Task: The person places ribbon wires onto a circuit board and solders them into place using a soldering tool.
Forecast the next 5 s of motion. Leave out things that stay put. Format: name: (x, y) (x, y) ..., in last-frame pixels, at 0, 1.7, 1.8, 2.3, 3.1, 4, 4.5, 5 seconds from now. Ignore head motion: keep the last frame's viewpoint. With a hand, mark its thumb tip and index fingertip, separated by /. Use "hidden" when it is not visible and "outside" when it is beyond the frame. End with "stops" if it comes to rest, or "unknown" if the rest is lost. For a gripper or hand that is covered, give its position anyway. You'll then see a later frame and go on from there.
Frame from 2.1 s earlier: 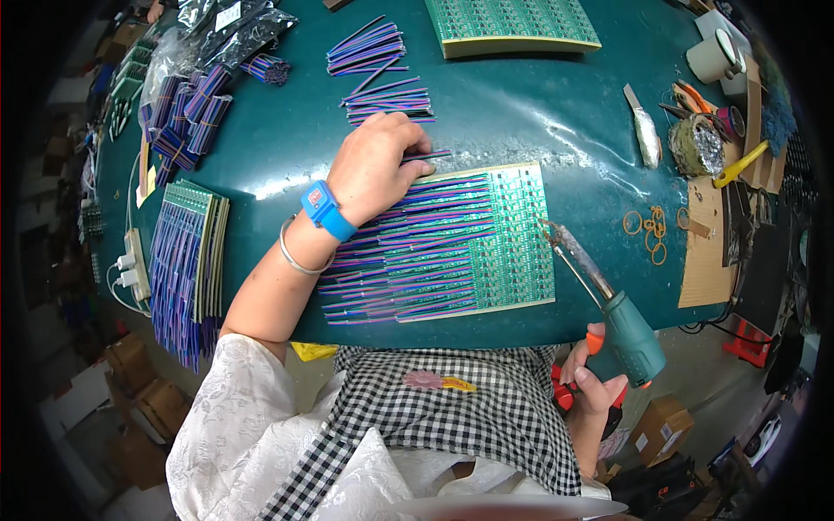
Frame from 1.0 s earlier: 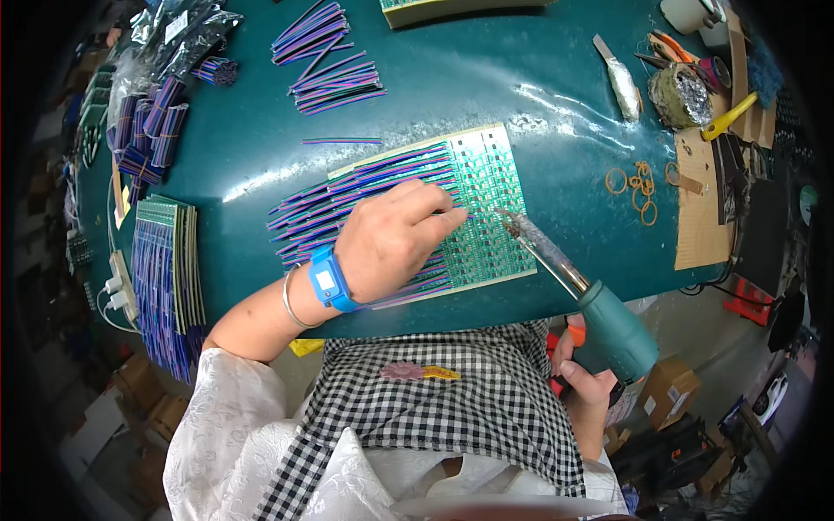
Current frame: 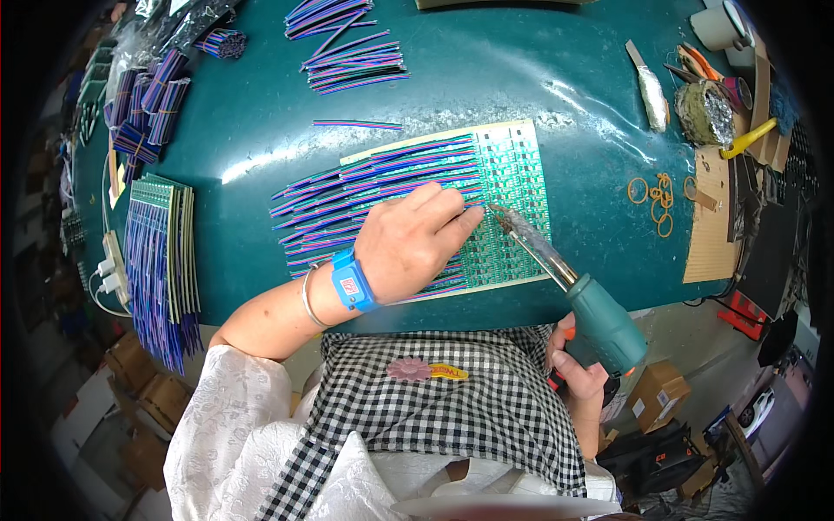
teal soldering gun: (590, 303) (607, 309) (607, 309) (591, 311) (603, 310) (595, 315) (620, 315) (629, 312)
purple-blue ribbon wire: (477, 203) (476, 204) (475, 203) (476, 204) (477, 206) (477, 208) (475, 206) (436, 216)
left hand: (446, 233)/(476, 212) (451, 236)/(478, 214) (457, 236)/(474, 213) (449, 237)/(479, 214) (457, 237)/(474, 216) (455, 239)/(478, 216) (448, 240)/(474, 218) (381, 122)/(378, 115)
right hand: (554, 358)/(564, 321) (560, 361)/(568, 325) (562, 362)/(573, 318) (553, 361)/(561, 333) (559, 363)/(567, 319) (552, 365)/(562, 326) (569, 369)/(582, 308) (583, 362)/(598, 303)

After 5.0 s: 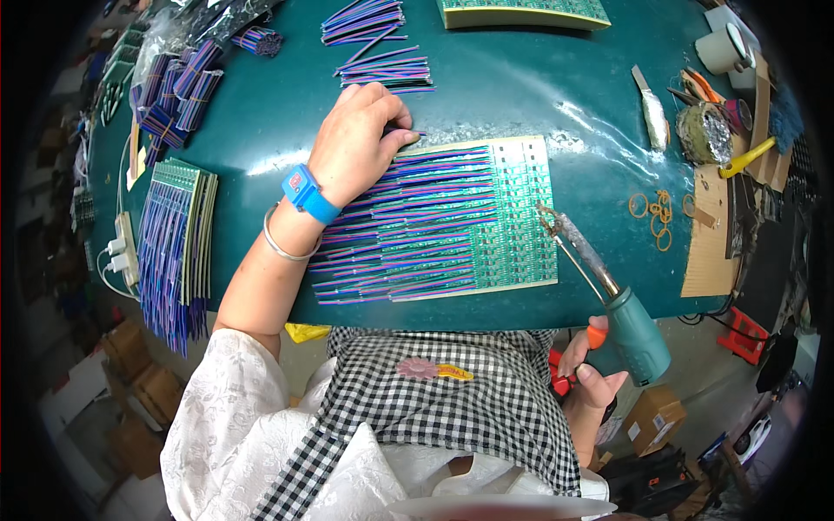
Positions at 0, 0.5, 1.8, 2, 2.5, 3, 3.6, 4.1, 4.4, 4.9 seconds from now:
teal soldering gun: (628, 319) (602, 331) (590, 331) (584, 329) (591, 331) (599, 331) (604, 332) (590, 329) (595, 327) (637, 320)
purple-blue ribbon wire: (395, 130) (479, 215) (489, 220) stops
left hand: (406, 129)/(403, 122) (462, 234)/(490, 223) (460, 245)/(490, 229) (462, 246)/(489, 230) stops
right hand: (583, 367)/(599, 311) (561, 383)/(577, 329) (550, 372)/(560, 344) (546, 371)/(553, 351) (551, 374)/(562, 345) (558, 375)/(569, 338) (556, 375)/(566, 341) (553, 373)/(563, 330) (554, 374)/(566, 327) (586, 363)/(603, 315)

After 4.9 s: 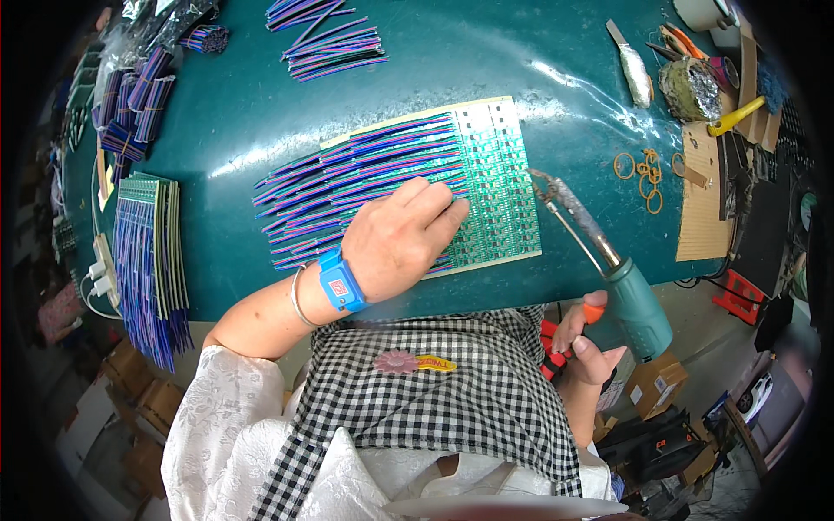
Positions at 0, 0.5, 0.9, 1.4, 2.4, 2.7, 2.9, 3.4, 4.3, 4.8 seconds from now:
teal soldering gun: (629, 290) (746, 212) (756, 269) (656, 269) (587, 316) (581, 312) (580, 310) (582, 305) (589, 301) (595, 304)
purple-blue ribbon wire: hidden hidden hidden (382, 84) (451, 211) (457, 209) stops
left hand: (434, 230)/(464, 205) (419, 213)/(435, 203) (335, 93)/(334, 86) (379, 81)/(371, 77) (426, 241)/(460, 215) (430, 243)/(462, 214) stops
right hand: (578, 339)/(592, 287) (705, 237)/(719, 204) (699, 281)/(726, 251) (599, 314)/(630, 264) (548, 363)/(554, 326) (541, 357)/(544, 330) (541, 352)/(547, 335) (542, 357)/(554, 318) (551, 356)/(561, 309) (554, 359)/(562, 314)

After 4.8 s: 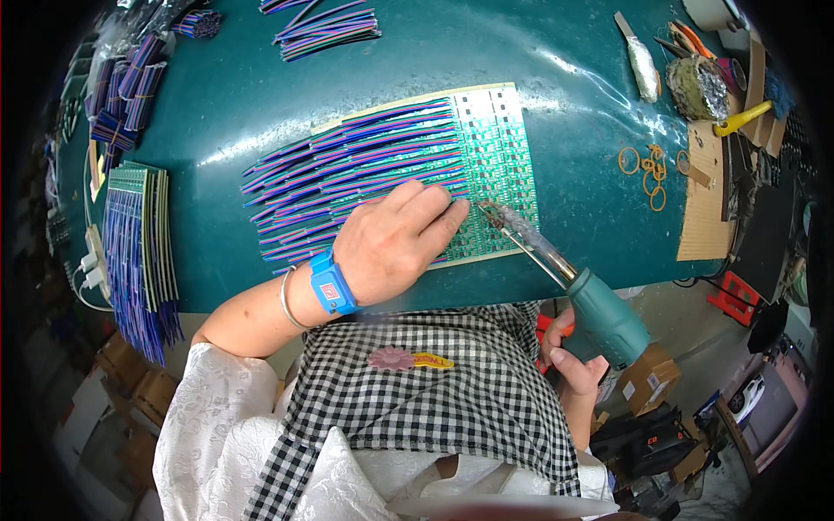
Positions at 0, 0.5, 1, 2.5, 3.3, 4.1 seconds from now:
teal soldering gun: (596, 301) (598, 305) (603, 305) (629, 289) (618, 317) (590, 313)
purple-blue ribbon wire: hidden hidden hidden (359, 47) (461, 216) (458, 207)
purple-blue ribbon wire: hidden hidden hidden (360, 52) (353, 91) (353, 91)
left hand: (429, 235)/(461, 205) (430, 235)/(461, 205) (431, 233)/(462, 205) (355, 55)/(354, 43) (428, 229)/(465, 218) (425, 243)/(462, 215)
right hand: (552, 356)/(562, 309) (554, 359)/(564, 311) (558, 357)/(569, 307) (583, 343)/(594, 286) (574, 371)/(585, 311) (547, 364)/(556, 313)

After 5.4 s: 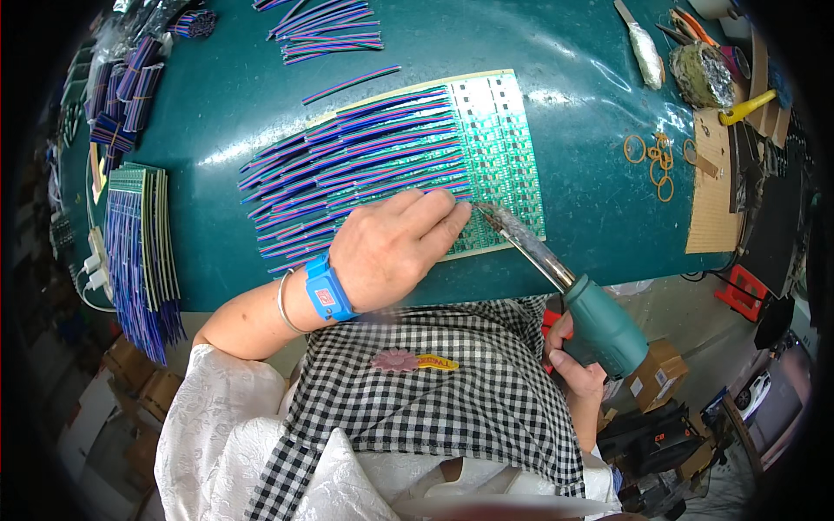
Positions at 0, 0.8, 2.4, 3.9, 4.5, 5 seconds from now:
teal soldering gun: (590, 307) (592, 313) (635, 313) (596, 321) stops
purple-blue ribbon wire: (463, 199) (464, 199) (432, 212) hidden hidden hidden
purple-blue ribbon wire: (351, 83) (351, 83) (351, 83) (463, 211) stops
left hand: (429, 239)/(463, 210) (435, 240)/(466, 209) (385, 246)/(416, 222) (434, 241)/(470, 218) (438, 242)/(469, 220) (443, 248)/(466, 218)
right hand: (548, 356)/(560, 319) (550, 357)/(559, 323) (585, 364)/(599, 303) (553, 370)/(567, 320) (551, 362)/(557, 341) (554, 364)/(561, 333)

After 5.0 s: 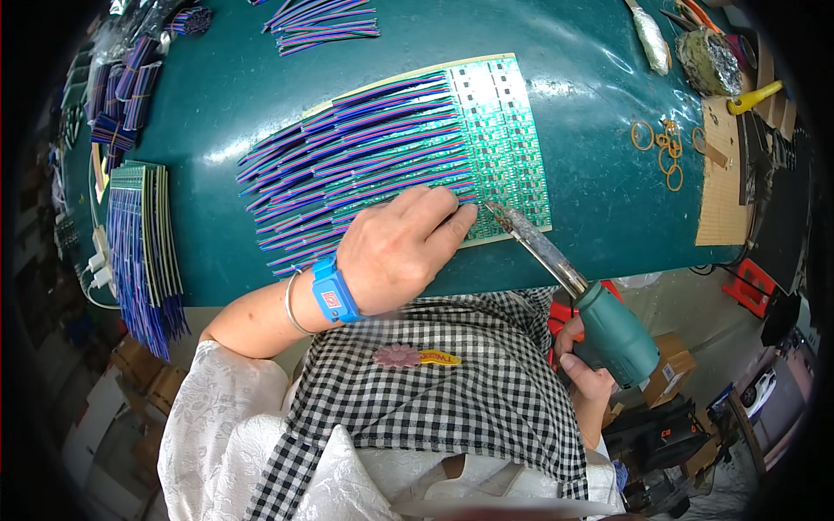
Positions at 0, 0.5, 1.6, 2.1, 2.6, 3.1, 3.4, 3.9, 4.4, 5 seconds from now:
teal soldering gun: (603, 317) (608, 319) (598, 324) (600, 324) (616, 322) (629, 319) (642, 309) (637, 307) (633, 313) (603, 328)
purple-blue ribbon wire: (468, 201) (467, 199) (470, 202) (470, 202) (470, 202) (433, 221) (433, 221) hidden hidden hidden
purple-blue ribbon wire: hidden hidden hidden hidden hidden hidden hidden (364, 36) (430, 117) (466, 213)
left hand: (445, 239)/(468, 208) (445, 240)/(466, 206) (441, 240)/(470, 214) (440, 239)/(470, 212) (440, 239)/(469, 213) (376, 245)/(411, 227) (326, 124)/(332, 114) (352, 22)/(344, 16) (432, 125)/(442, 106) (451, 239)/(471, 221)
right hand: (561, 358)/(568, 326) (561, 363)/(575, 316) (554, 358)/(562, 337) (557, 361)/(569, 333) (567, 365)/(583, 314) (578, 365)/(599, 305) (589, 359)/(607, 294) (586, 352)/(606, 298) (584, 360)/(602, 301) (563, 369)/(573, 337)

